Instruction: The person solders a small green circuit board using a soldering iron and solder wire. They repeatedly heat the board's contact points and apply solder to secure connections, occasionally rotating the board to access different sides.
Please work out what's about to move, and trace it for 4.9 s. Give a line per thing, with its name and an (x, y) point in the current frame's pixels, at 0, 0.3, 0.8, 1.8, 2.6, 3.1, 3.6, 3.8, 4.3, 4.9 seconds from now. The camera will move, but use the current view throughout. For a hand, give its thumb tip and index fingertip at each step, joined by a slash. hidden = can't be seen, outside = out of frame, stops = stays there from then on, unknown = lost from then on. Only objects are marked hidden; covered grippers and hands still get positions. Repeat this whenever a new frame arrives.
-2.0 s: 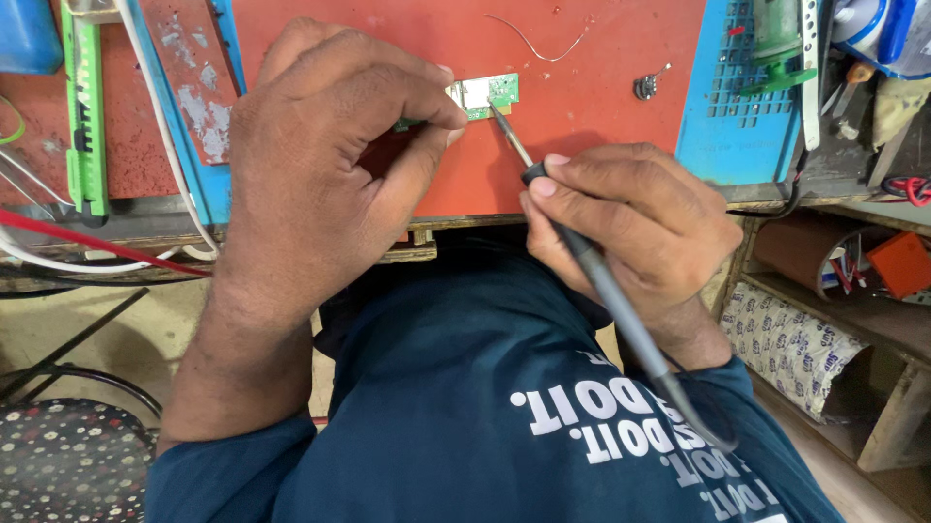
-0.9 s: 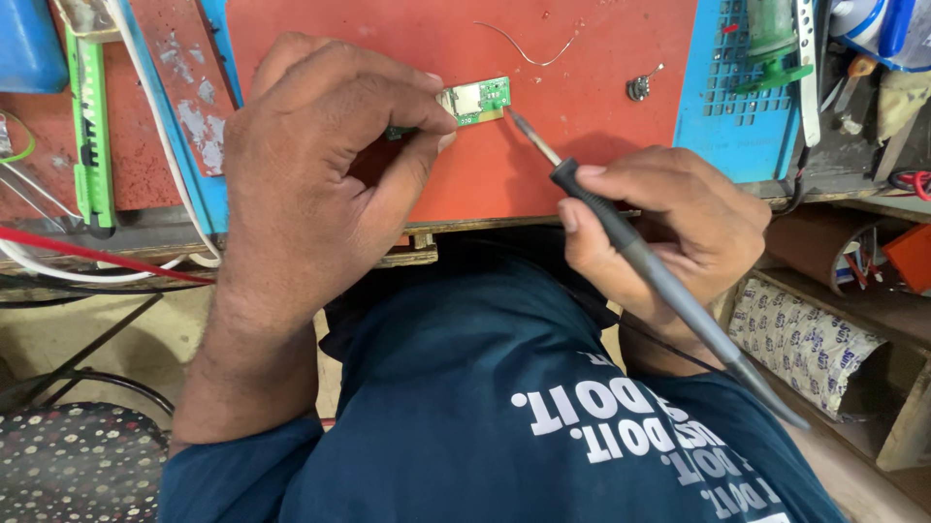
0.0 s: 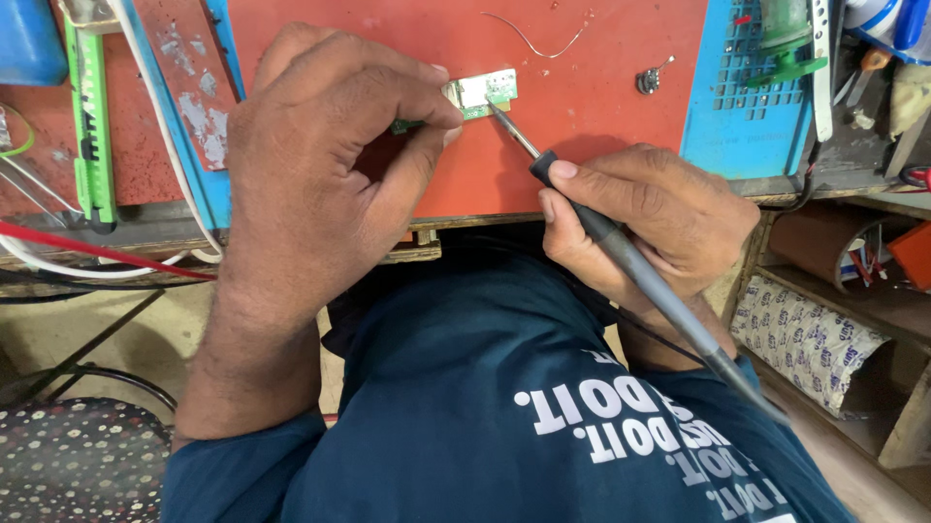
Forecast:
grey soldering iron: (623, 253) (623, 252) (620, 252) (622, 254) (648, 247) (631, 247) (609, 254) (609, 256) (620, 251) (646, 243)
right hand: (540, 201)/(565, 172) (543, 195)/(566, 164) (539, 198)/(561, 167) (540, 197)/(561, 167) (559, 193)/(582, 162) (545, 195)/(567, 162) (537, 198)/(562, 175) (534, 192)/(557, 164) (536, 186)/(559, 156) (555, 190)/(569, 154)

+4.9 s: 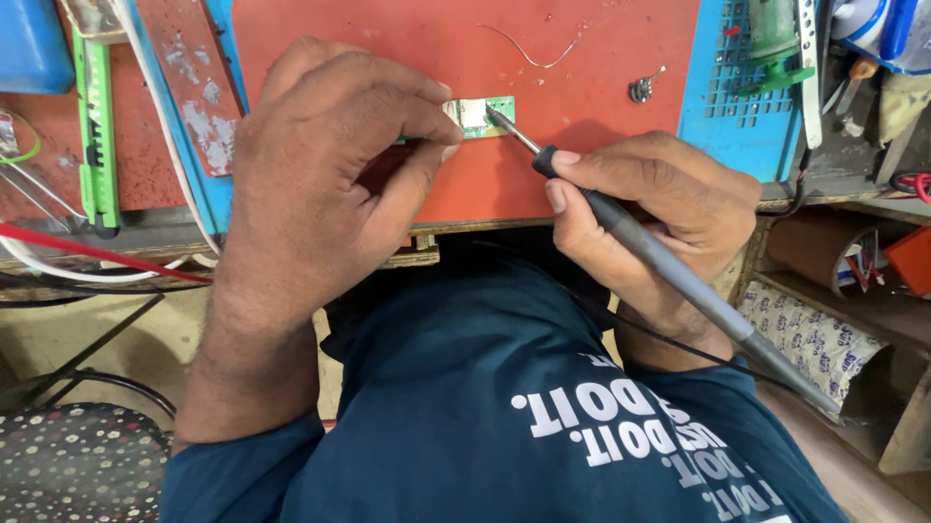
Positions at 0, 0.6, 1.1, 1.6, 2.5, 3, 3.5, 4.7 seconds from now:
grey soldering iron: (646, 248) (646, 250) (645, 251) (641, 250) (644, 250) (640, 250) (710, 206) (628, 250)
right hand: (556, 196)/(570, 160) (552, 190)/(570, 159) (547, 192)/(566, 162) (548, 192)/(564, 161) (548, 185)/(566, 158) (547, 186)/(567, 156) (632, 129)/(653, 111) (548, 195)/(568, 166)

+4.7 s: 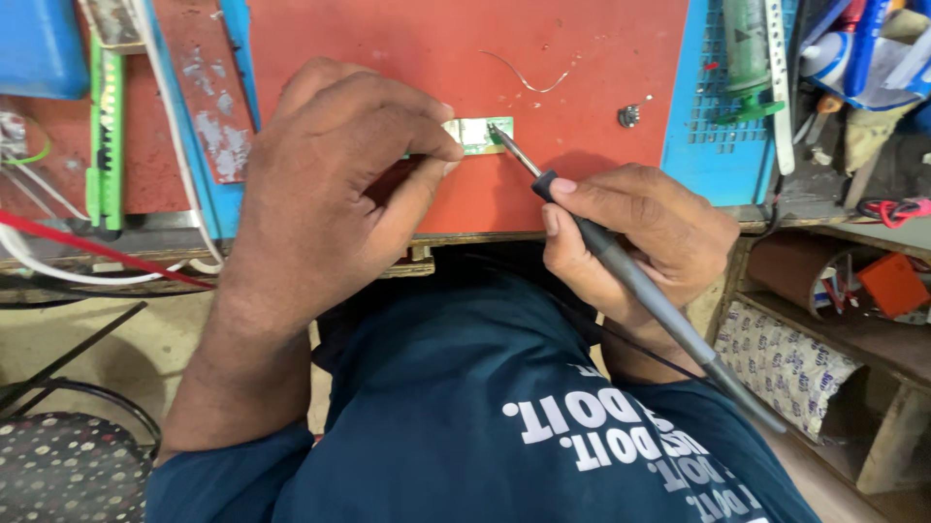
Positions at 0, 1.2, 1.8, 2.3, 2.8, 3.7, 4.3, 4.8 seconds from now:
grey soldering iron: (621, 264) (674, 271) (683, 272) (686, 279) (682, 260) stops
left hand: (441, 157)/(440, 146) (451, 158)/(447, 145) (406, 145)/(459, 105) (451, 190)/(428, 100) (448, 192)/(437, 103) (432, 186)/(438, 110) (445, 187)/(444, 110) (447, 187)/(446, 108)
right hand: (546, 211)/(566, 184) (593, 212)/(612, 185) (601, 259)/(643, 207) (591, 225)/(608, 207) (577, 204)/(595, 187) stops

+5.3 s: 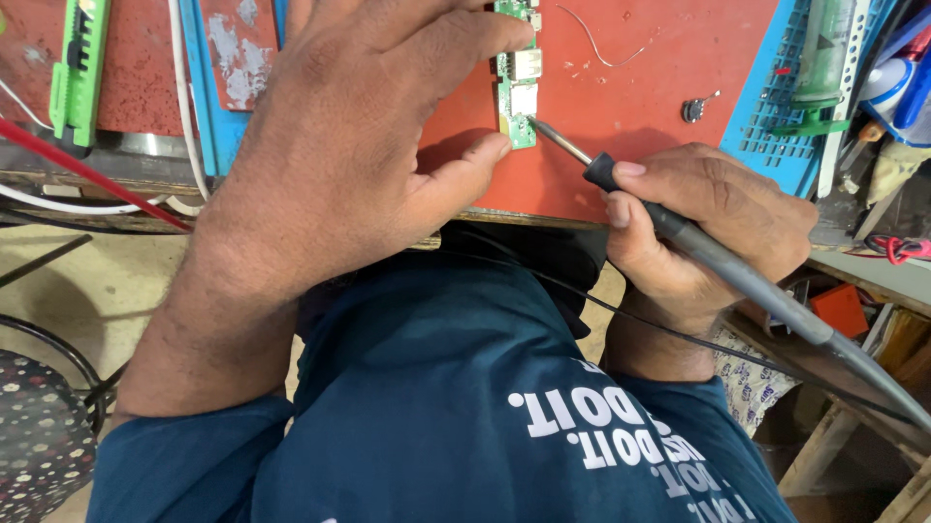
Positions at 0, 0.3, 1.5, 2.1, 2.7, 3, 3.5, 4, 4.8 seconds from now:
right hand: (607, 176)/(637, 161) (608, 178)/(634, 162) (607, 178)/(634, 162) (593, 185)/(619, 169) (593, 183)/(618, 169) (594, 183)/(621, 168) (593, 185)/(618, 169) (594, 181)/(617, 168) (613, 185)/(637, 168)

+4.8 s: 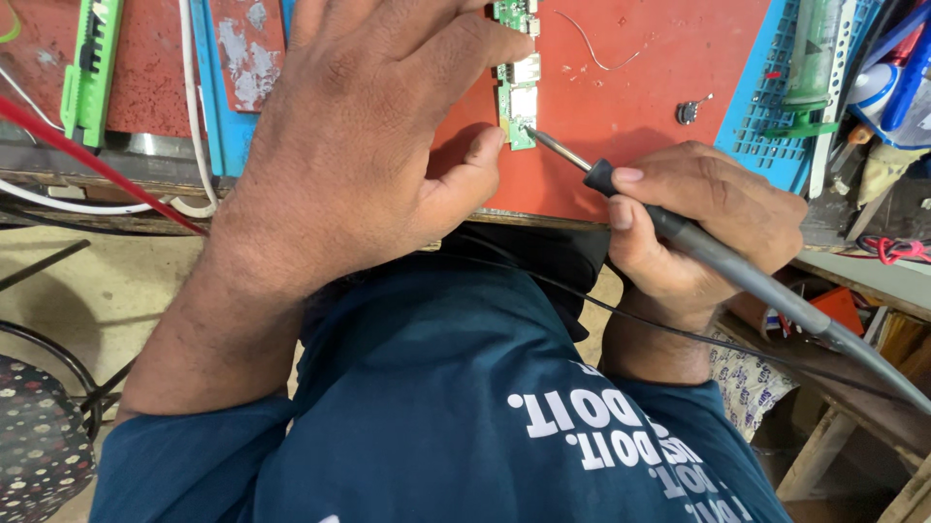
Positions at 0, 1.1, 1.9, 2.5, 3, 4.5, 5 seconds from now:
grey soldering iron: (713, 254) (714, 251) (715, 255) (699, 254) (698, 254) (754, 228) (723, 282)
small green circuit board: (518, 81) (519, 81) (518, 83) (519, 80) (517, 81) (514, 56) (516, 64)
right hand: (611, 184)/(634, 168) (606, 176)/(634, 162) (608, 185)/(631, 169) (593, 184)/(620, 169) (591, 185)/(615, 170) (691, 128)/(707, 117) (627, 198)/(650, 182)

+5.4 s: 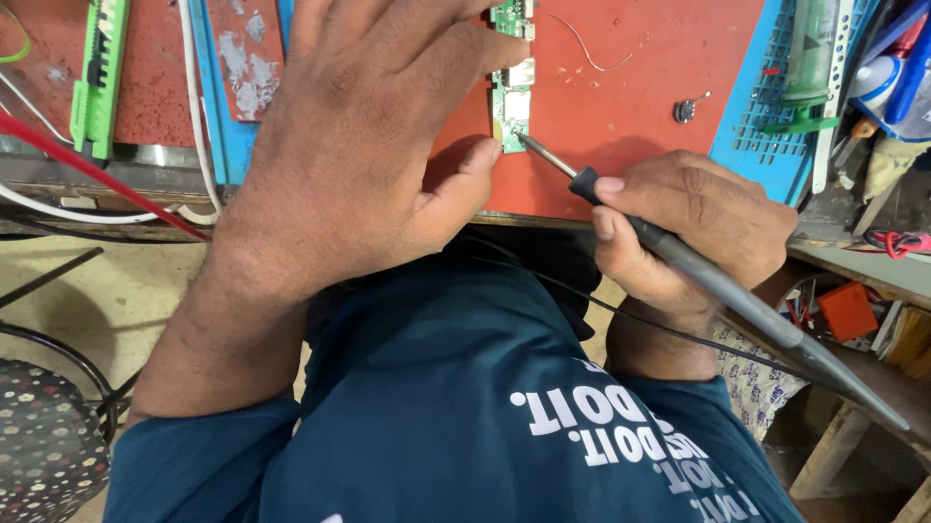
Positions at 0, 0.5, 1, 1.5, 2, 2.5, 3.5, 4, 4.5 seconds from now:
grey soldering iron: (701, 272) (714, 274) (741, 272) (754, 237) (716, 284) (703, 274) (706, 279) (754, 248) (752, 244)
right hand: (588, 197)/(612, 181) (597, 196)/(621, 180) (646, 177)/(664, 163) (687, 141)/(699, 134) (617, 208)/(641, 192) (598, 196)/(623, 181) (599, 208)/(621, 193) (693, 158)/(711, 144) (686, 148)/(702, 137)

